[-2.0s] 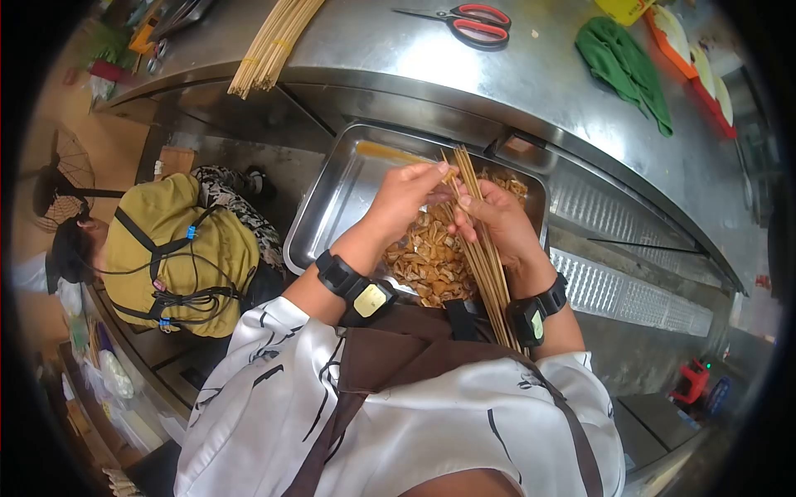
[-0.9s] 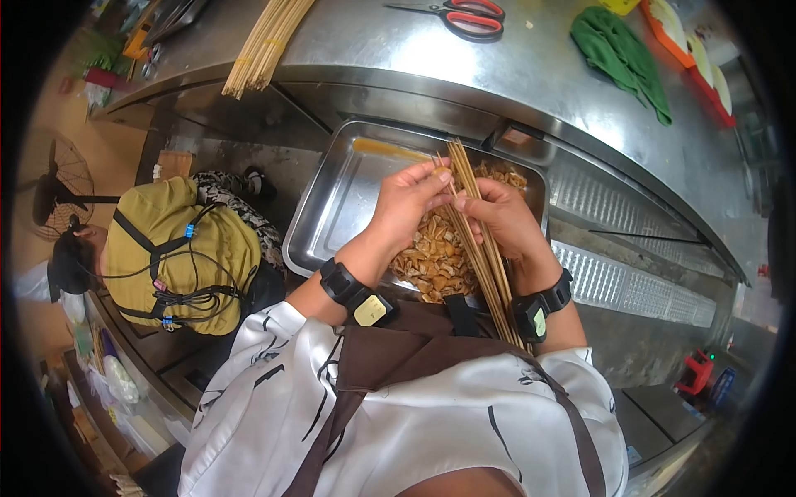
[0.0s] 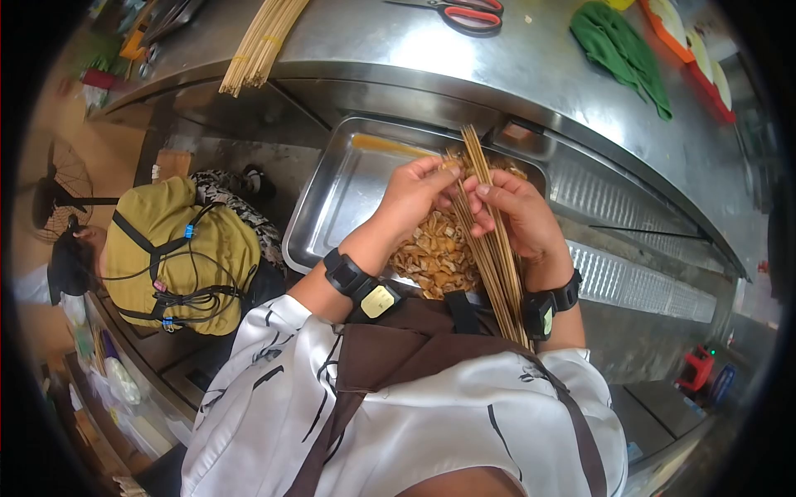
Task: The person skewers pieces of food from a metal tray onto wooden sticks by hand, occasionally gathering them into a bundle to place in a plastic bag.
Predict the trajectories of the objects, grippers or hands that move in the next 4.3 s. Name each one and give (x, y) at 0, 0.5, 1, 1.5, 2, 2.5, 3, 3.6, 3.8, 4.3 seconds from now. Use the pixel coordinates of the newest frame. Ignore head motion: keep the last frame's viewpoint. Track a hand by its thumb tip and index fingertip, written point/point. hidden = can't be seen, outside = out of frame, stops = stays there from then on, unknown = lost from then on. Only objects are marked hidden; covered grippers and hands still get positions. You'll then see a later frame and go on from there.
brown food slice: hidden hidden hidden hidden hidden (410, 180) (423, 149) (434, 139) stops
left hand: (458, 169)/(462, 172) (450, 161)/(461, 174) (464, 143)/(459, 125) (450, 149)/(445, 133) (391, 219)/(386, 208) (402, 170)/(410, 170) (422, 151)/(423, 137) (428, 147)/(434, 130) (432, 142)/(435, 126) (429, 130)/(434, 127)
right hand: (484, 186)/(469, 186) (479, 191)/(465, 194) (482, 199)/(465, 202) (474, 191)/(473, 194) (471, 191)/(470, 188) (472, 191)/(469, 192) (470, 194)/(466, 192) stops

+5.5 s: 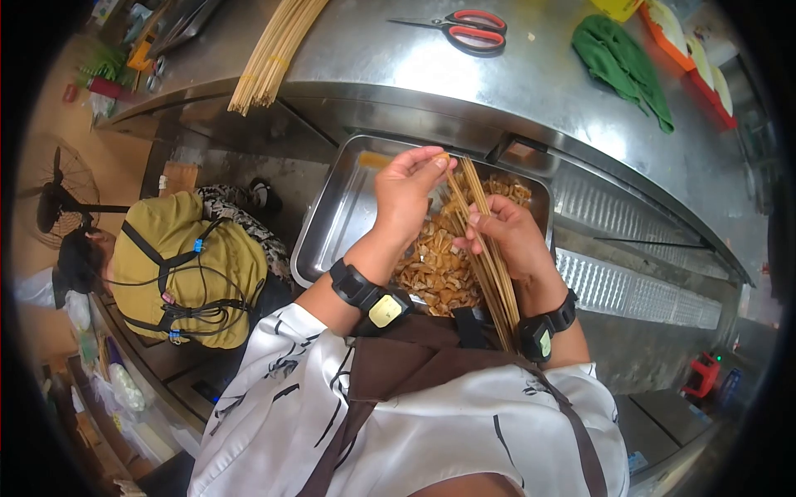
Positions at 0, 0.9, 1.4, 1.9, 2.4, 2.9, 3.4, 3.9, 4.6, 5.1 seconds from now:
brown food slice: (444, 159) (442, 161) (446, 164) (444, 164) (447, 168) (453, 174) (460, 191) (462, 190) hidden hidden
left hand: (442, 160)/(442, 153) (438, 152)/(439, 154) (446, 159)/(447, 151) (442, 158)/(446, 152) (440, 156)/(449, 159) (447, 160)/(457, 170) (461, 182)/(467, 192) (459, 189)/(449, 182) (453, 177)/(442, 155) (425, 175)/(420, 164)
right hand: (474, 212)/(473, 217) (471, 212)/(471, 216) (474, 214)/(472, 216) (473, 216)/(471, 216) (473, 215)/(473, 218) (474, 213)/(473, 215) (476, 212)/(474, 213) (498, 220)/(487, 216) (475, 219)/(464, 219) (478, 213)/(473, 211)

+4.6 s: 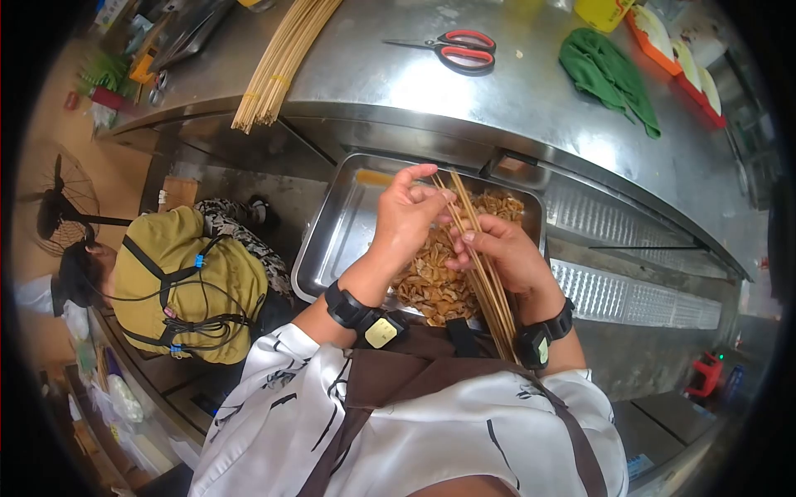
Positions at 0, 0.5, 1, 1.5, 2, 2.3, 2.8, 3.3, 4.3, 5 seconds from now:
left hand: (447, 193)/(436, 172) (420, 191)/(415, 181) (422, 223)/(418, 224) (428, 219)/(430, 217) (431, 192)/(435, 183) (430, 187)/(436, 179) (430, 182)/(438, 178) (439, 180)/(445, 174) (430, 173)/(432, 177) (428, 170)/(434, 176)

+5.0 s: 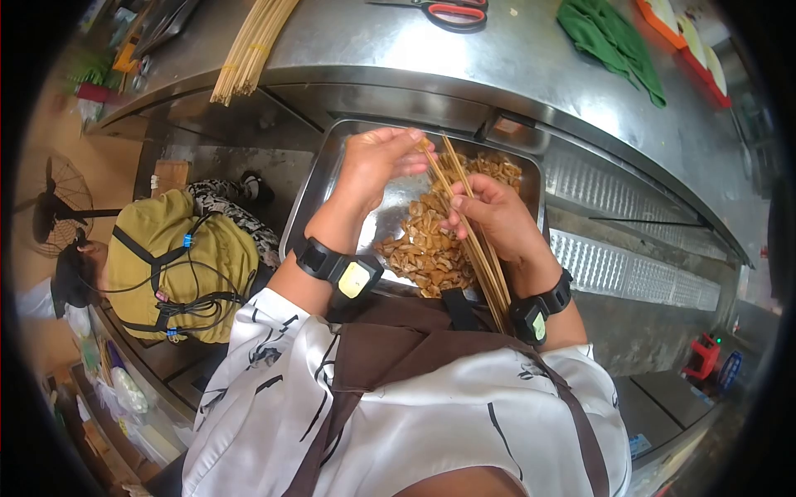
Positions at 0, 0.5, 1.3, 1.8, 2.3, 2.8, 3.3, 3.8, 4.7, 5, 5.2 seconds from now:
brown food slice: (427, 147) (425, 148) (427, 148) (434, 154) (446, 173) (445, 176) hidden hidden hidden hidden hidden
brown food slice: hidden hidden hidden hidden hidden hidden hidden hidden (411, 160) (415, 141) (425, 143)
left hand: (416, 131)/(424, 137) (422, 134)/(428, 145) (420, 135)/(431, 139) (428, 141)/(442, 148) (441, 159)/(450, 166) (439, 164)/(440, 171) (410, 209)/(410, 197) (408, 207)/(410, 192) (412, 169)/(412, 153) (418, 146)/(418, 135) (425, 142)/(427, 134)

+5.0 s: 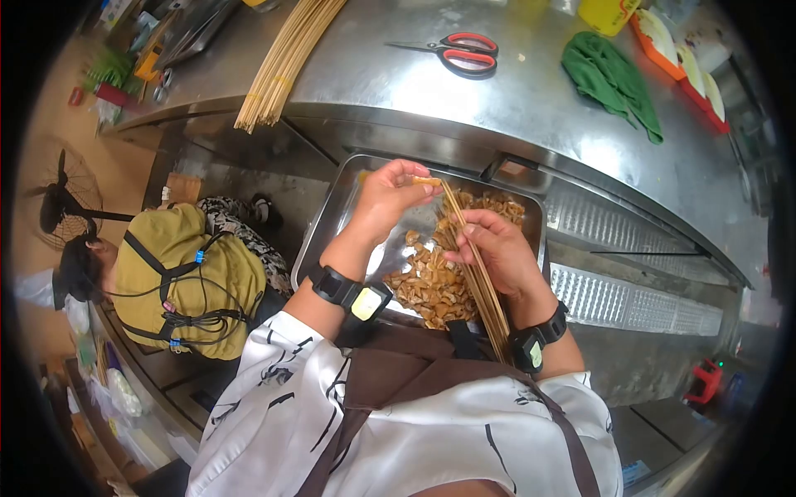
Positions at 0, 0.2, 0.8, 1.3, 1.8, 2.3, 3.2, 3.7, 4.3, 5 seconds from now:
brown food slice: (427, 181) (436, 184) (443, 190) (429, 180) (431, 175) (439, 179) (437, 186) (442, 193) (420, 182) (426, 173)
left hand: (429, 187)/(429, 175) (435, 183)/(438, 175) (444, 190)/(447, 189) (425, 184)/(424, 169) (428, 178)/(427, 166) (435, 186)/(435, 178) (432, 183)/(440, 180) (440, 188)/(446, 188) (421, 184)/(425, 175) (429, 180)/(428, 174)

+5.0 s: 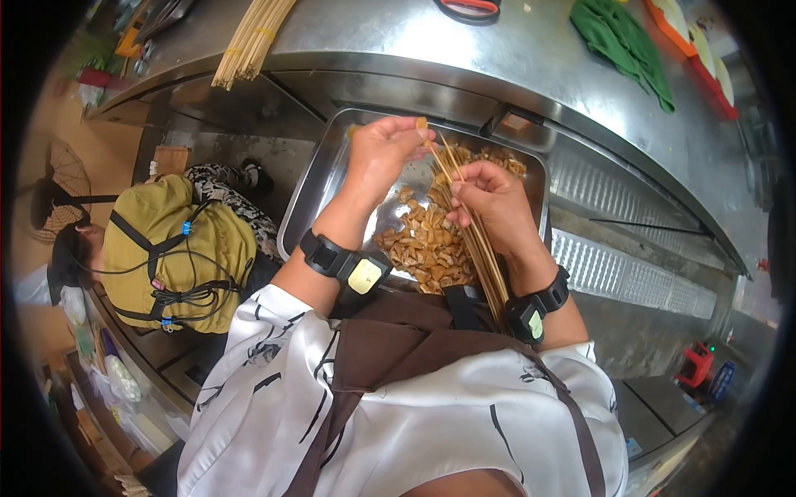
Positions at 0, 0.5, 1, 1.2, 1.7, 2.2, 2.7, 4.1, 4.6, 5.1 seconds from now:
bundle of wooden skewers: (478, 245) (481, 246) (481, 248) (481, 248) (482, 248) (484, 251) (483, 250) (484, 251) (500, 259) (512, 266)
brown food slice: (422, 124) (434, 128) (439, 135) (443, 136) (443, 137) (442, 147) (439, 148) (459, 174) (451, 166) hidden
left hand: (425, 132)/(424, 125) (436, 135)/(436, 130) (441, 140)/(442, 139) (444, 140)/(444, 139) (445, 142)/(447, 141) (437, 135)/(440, 129) (436, 133)/(438, 135) (450, 161)/(454, 169) (447, 168)/(442, 171) (493, 252)/(490, 250)
right hand: (455, 185)/(454, 179) (458, 184)/(458, 181) (460, 185)/(463, 182) (461, 183)/(464, 182) (464, 183)/(463, 182) (462, 185)/(463, 183) (462, 184)/(461, 183) (471, 179)/(469, 178) (516, 241)/(519, 241) (544, 325)/(547, 303)

